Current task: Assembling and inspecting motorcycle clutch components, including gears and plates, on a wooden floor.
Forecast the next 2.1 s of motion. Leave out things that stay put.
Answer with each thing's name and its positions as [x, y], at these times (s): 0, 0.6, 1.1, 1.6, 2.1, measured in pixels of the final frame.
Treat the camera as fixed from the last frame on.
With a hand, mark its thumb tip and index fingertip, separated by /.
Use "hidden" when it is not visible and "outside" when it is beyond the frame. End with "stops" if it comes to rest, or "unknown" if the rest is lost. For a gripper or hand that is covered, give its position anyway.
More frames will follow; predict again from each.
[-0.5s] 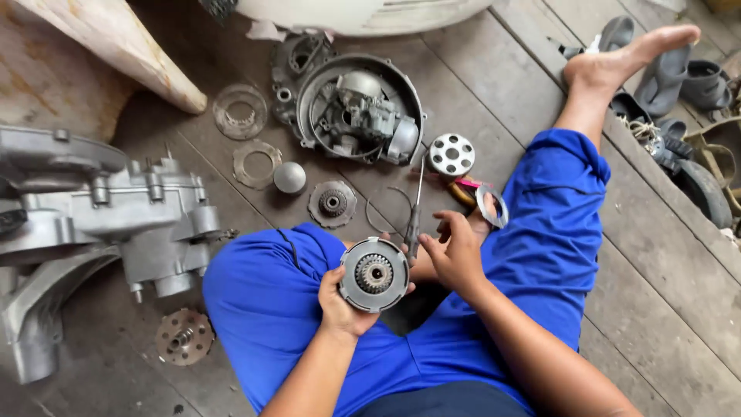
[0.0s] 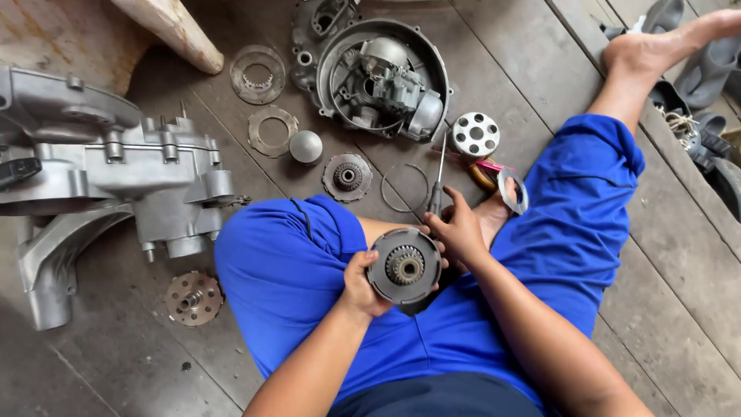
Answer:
round clutch assembly with center gear: [404, 266] [406, 271] [400, 276] [385, 274] [385, 269]
shiny ring-shaped clutch plate: [513, 191] [495, 188] [437, 185] [322, 171] [329, 176]
dark-handled screwdriver: [438, 186] [382, 170] stops
left hand: [374, 244]/[421, 220] [378, 251]/[410, 232] [376, 264]/[425, 243] [358, 258]/[401, 238] [356, 251]/[406, 230]
right hand: [426, 215]/[445, 190] [484, 195]/[502, 185] [425, 221]/[430, 206] [347, 198]/[347, 179] [356, 205]/[352, 188]

